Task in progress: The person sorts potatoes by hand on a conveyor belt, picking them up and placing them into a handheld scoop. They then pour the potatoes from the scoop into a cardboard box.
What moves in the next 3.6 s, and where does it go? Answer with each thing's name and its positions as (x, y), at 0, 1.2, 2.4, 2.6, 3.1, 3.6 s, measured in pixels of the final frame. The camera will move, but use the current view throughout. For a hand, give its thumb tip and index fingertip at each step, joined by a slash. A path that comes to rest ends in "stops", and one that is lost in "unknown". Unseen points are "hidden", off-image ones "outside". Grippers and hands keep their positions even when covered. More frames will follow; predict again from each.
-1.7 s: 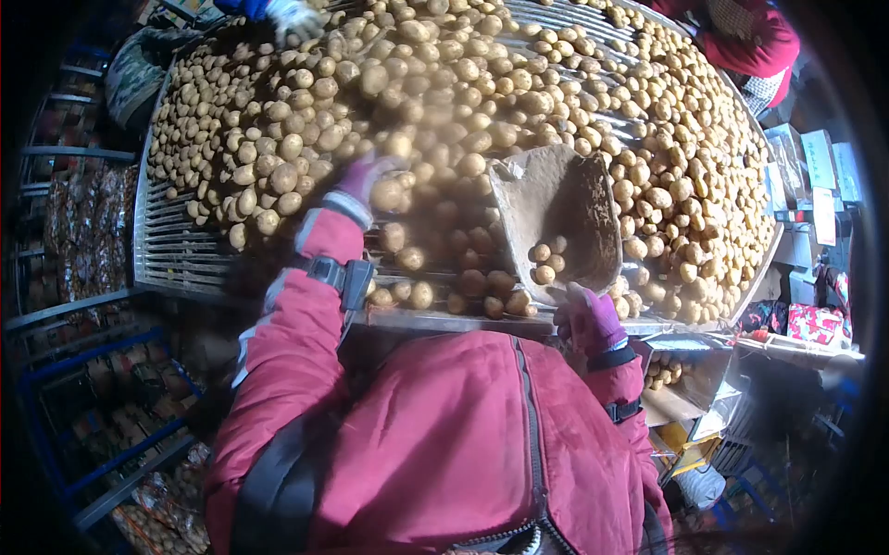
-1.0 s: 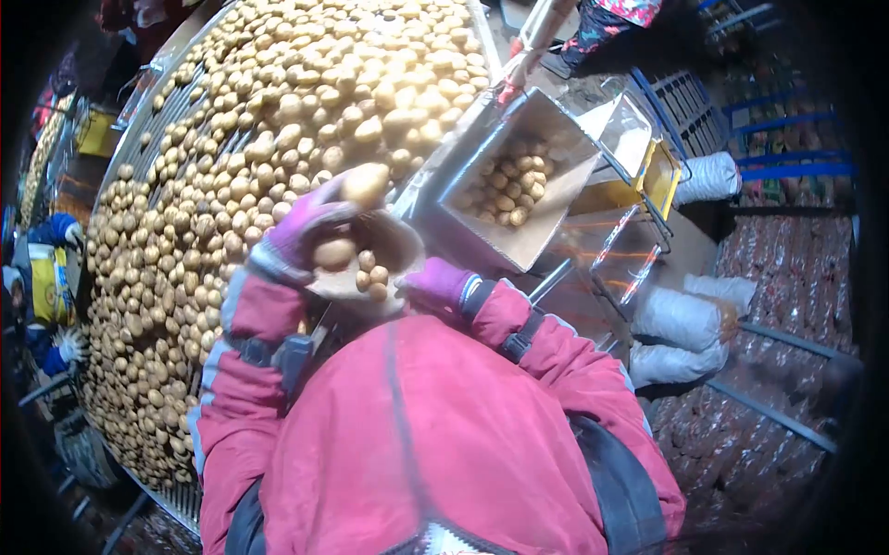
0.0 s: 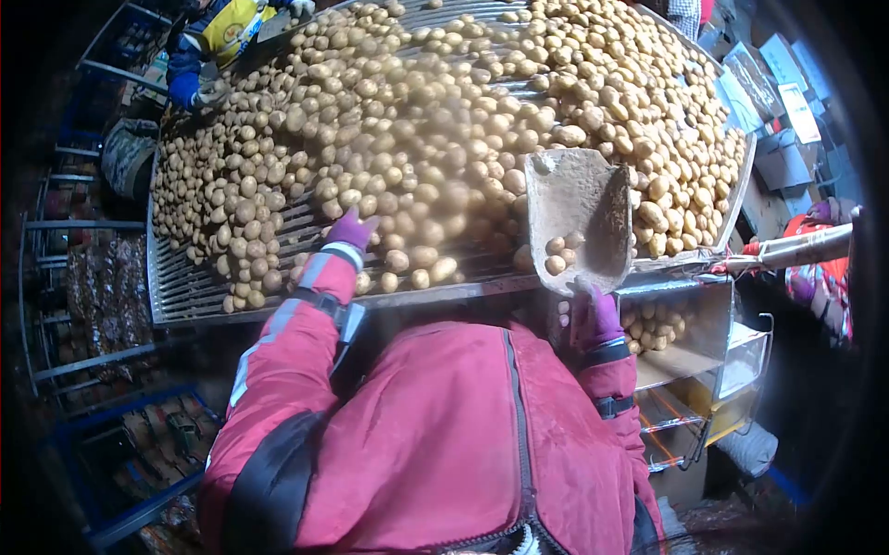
worn beige scoop: (579, 222) (523, 195) (568, 228) (573, 256) (584, 329) (585, 240)
pair of large potatoes: hidden hidden (463, 186) (473, 188) (679, 325) hidden
left hand: (377, 222)/(359, 208) (396, 141)/(395, 126) (469, 196)/(468, 167) (483, 179)/(496, 165) (672, 295)/(673, 280) (372, 197)/(371, 190)
right hand: (585, 279)/(568, 283) (537, 259)/(526, 267) (577, 290)/(567, 290) (581, 315)/(571, 314) (585, 345)/(574, 351) (588, 294)/(578, 297)

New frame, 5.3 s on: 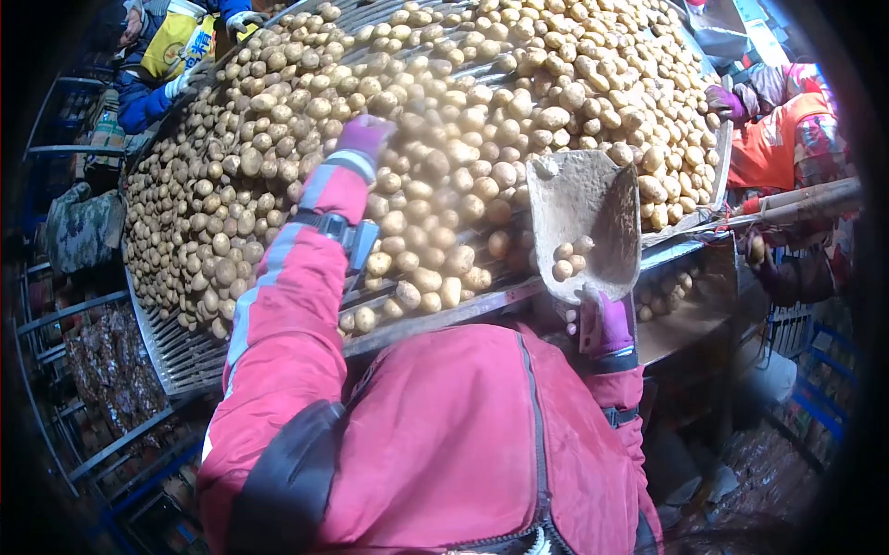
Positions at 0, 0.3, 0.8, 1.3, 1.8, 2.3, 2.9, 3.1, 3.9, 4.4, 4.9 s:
worn beige scoop: (583, 225) (580, 211) (563, 202) (567, 224) (574, 255) (592, 296) (588, 313) (590, 311) (605, 240) (583, 195) (559, 181)
large oval potato: hidden hidden hidden hidden hidden (698, 310) (670, 322) (667, 306) hidden hidden hidden
left hand: (392, 131)/(387, 123) (438, 149)/(442, 133) (395, 109)/(404, 97) (417, 104)/(414, 101) (423, 115)/(436, 104) (703, 317)/(699, 301) (704, 297)/(690, 316) (695, 292)/(688, 296) (396, 204)/(391, 191) (468, 212)/(454, 185) (465, 177)/(460, 148)
right hand: (587, 296)/(577, 292) (582, 283)/(572, 279) (570, 269)/(562, 271) (577, 294)/(572, 292) (584, 315)/(572, 317) (596, 334)/(585, 340) (583, 343)/(580, 337) (586, 343)/(582, 337) (610, 306)/(604, 300) (591, 275)/(585, 269) (569, 264)/(566, 248)

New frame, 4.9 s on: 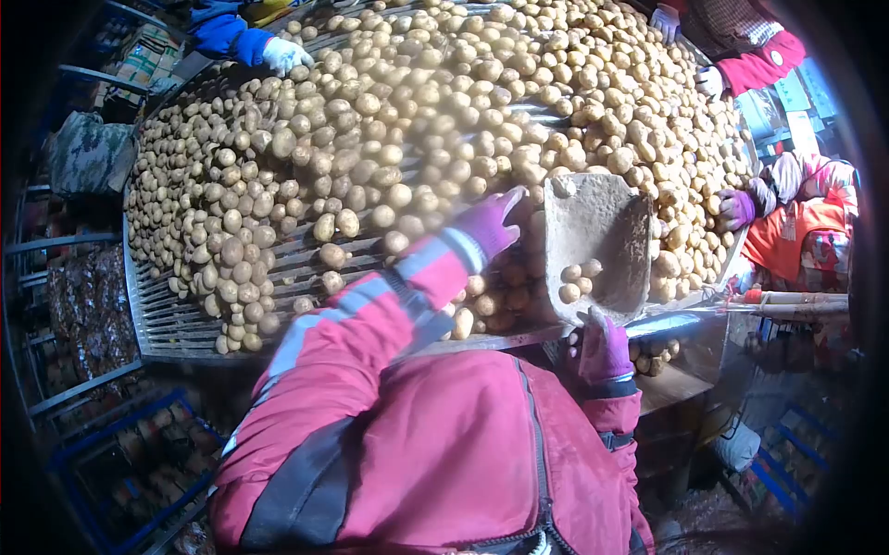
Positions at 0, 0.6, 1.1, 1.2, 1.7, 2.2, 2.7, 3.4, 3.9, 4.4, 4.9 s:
worn beige scoop: (596, 248) (557, 259) (567, 265) (570, 263) (601, 274) (615, 248) (632, 219) (595, 213) (591, 199) (587, 195) (584, 191)
small brown potato: hidden hidden (586, 310) (585, 304) (618, 295) (631, 272) (646, 242) (615, 233) (610, 231) (609, 226) (606, 221)
left hand: (506, 219)/(506, 188) (419, 130)/(414, 124) (431, 238)/(421, 232) (421, 244)/(411, 236) (442, 211)/(439, 201) (447, 173)/(429, 147) (557, 168)/(557, 153) (480, 138)/(486, 133) (457, 101)/(456, 97) (436, 81)/(435, 76) (449, 77)/(445, 77)
right hand: (586, 327)/(587, 312) (569, 328)/(557, 329) (580, 330)/(563, 333) (589, 325)/(570, 327) (619, 341)/(605, 334) (629, 316)/(617, 314) (645, 284)/(625, 293) (622, 285)/(605, 276) (612, 260)/(601, 263) (613, 252)/(604, 252) (615, 241)/(599, 251)

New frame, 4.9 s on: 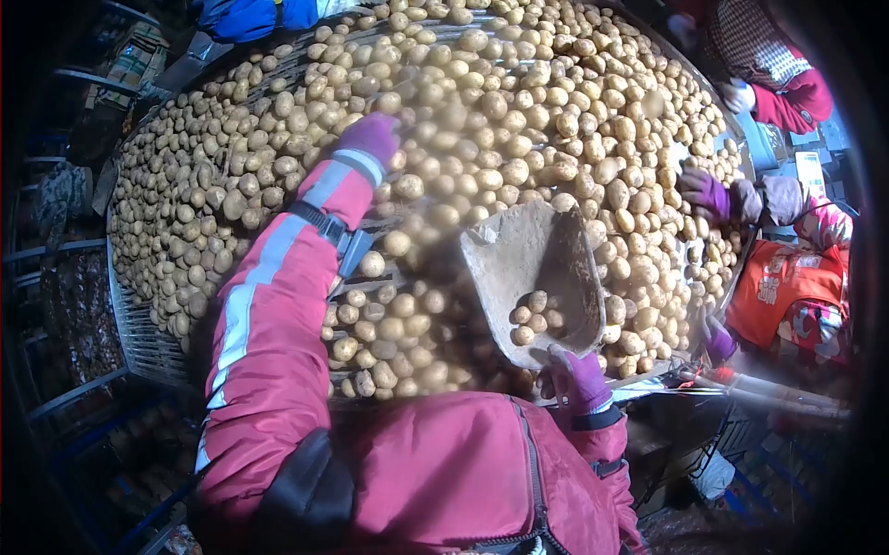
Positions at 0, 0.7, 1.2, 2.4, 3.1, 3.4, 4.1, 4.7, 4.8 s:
worn beige scoop: (535, 283) (527, 280) (527, 290) (581, 301) (581, 316) (565, 320) (570, 310) (559, 288) (556, 287)
small brown potato: (554, 319) (548, 316) (547, 326) (589, 339) (589, 354) (577, 356) (576, 344) (570, 326) (567, 325)
small yellow potato: hidden hidden hidden (582, 301) (583, 318) (567, 321) (578, 315) (567, 295) (564, 293)
small round potato: hidden hidden hidden hidden hidden (558, 295) (559, 311) (539, 300) (535, 299)
left hand: (399, 131)/(397, 129) (408, 145)/(410, 134) (437, 168)/(435, 163) (489, 210)/(497, 192) (491, 201)/(493, 192) (489, 189)/(487, 165) (299, 182)/(283, 157) (345, 203)/(323, 177) (367, 199)/(347, 168)
right hand: (557, 348)/(543, 348) (546, 351)/(538, 346) (547, 360)/(536, 359) (589, 367)/(573, 368) (581, 388)/(572, 381) (568, 397)/(562, 389) (563, 384)/(558, 371) (568, 355)/(551, 357) (565, 356)/(549, 358)

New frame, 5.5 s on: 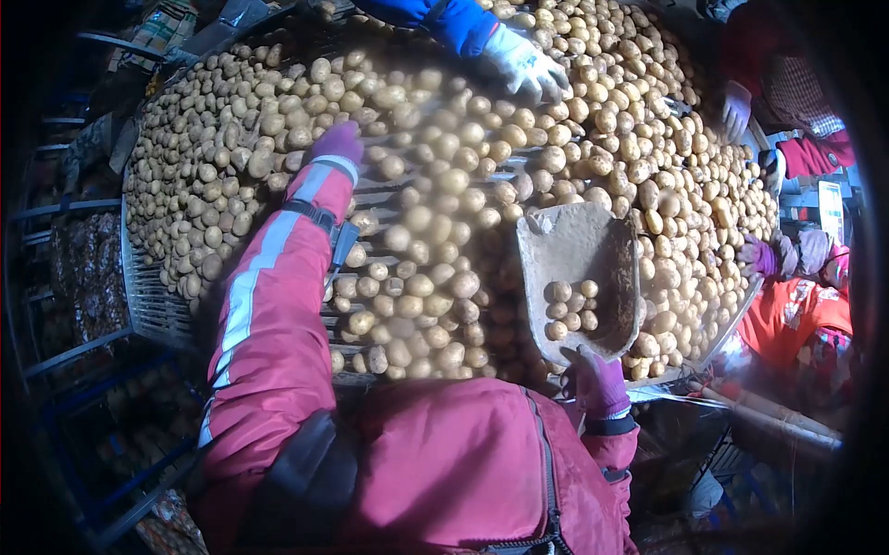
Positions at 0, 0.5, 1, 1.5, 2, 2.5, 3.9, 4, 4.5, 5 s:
worn beige scoop: (579, 283) (548, 286) (541, 286) (543, 284) (550, 286) (554, 295) (566, 299) (565, 298) (575, 283) (585, 274)
small brown potato: (589, 321) (566, 324) (560, 324) (562, 321) (566, 324) (571, 334) (580, 337) (580, 336) (588, 323) (596, 311)
small yellow potato: (589, 289) (561, 293) (555, 291) (556, 290) (562, 293) (568, 303) (578, 307) (577, 306) (594, 277) hidden
small round potato: (560, 291) (534, 299) (529, 295) (530, 294) (538, 294) (543, 303) (554, 306) (553, 305) hidden hidden
left hand: (357, 137)/(353, 130) (364, 139)/(361, 126) (381, 133)/(370, 123) (409, 141)/(410, 134) (470, 141)/(463, 132) (481, 162)/(481, 156) (446, 195)/(446, 187) (455, 188)/(455, 184) (509, 111)/(501, 85) (505, 114)/(505, 105)
right hand: (578, 358)/(566, 353) (563, 358)/(550, 349) (562, 354)/(543, 351) (556, 365)/(550, 349) (562, 357)/(552, 351) (568, 363)/(552, 361) (576, 367)/(565, 359) (575, 368)/(563, 360) (577, 361)/(572, 351) (594, 341)/(581, 339)

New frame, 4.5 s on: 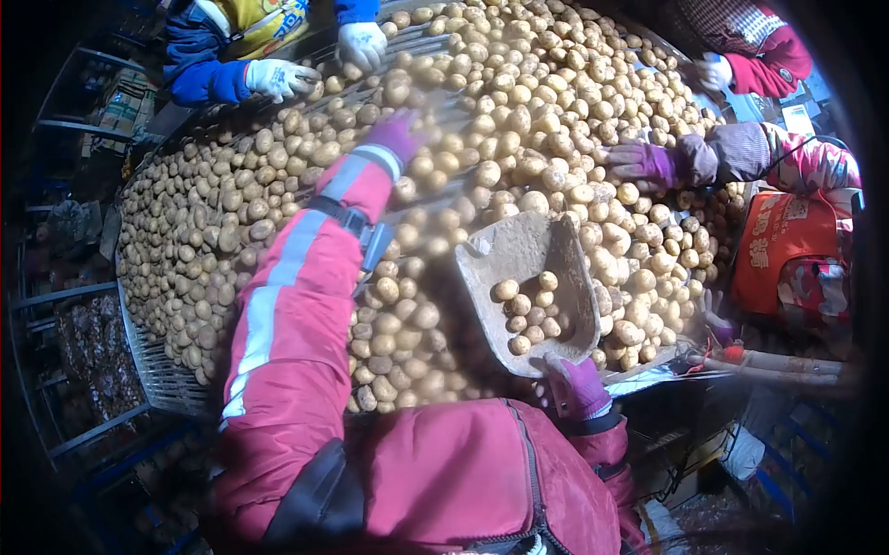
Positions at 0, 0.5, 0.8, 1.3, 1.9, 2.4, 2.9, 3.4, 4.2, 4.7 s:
left hand: (431, 141)/(420, 117) (425, 146)/(425, 136) (453, 119)/(453, 107) (488, 163)/(488, 155) (441, 122)/(441, 113) (432, 130)/(433, 125) (442, 112)/(443, 104) (410, 160)/(405, 154) (462, 105)/(460, 102) (470, 104)/(471, 97)
right hand: (546, 367)/(542, 357) (557, 345)/(548, 344) (553, 355)/(547, 348) (553, 355)/(546, 349) (552, 355)/(548, 347) (552, 353)/(548, 349) (554, 353)/(550, 348) (556, 349)/(550, 347) (554, 345)/(548, 346) (553, 352)/(547, 348)

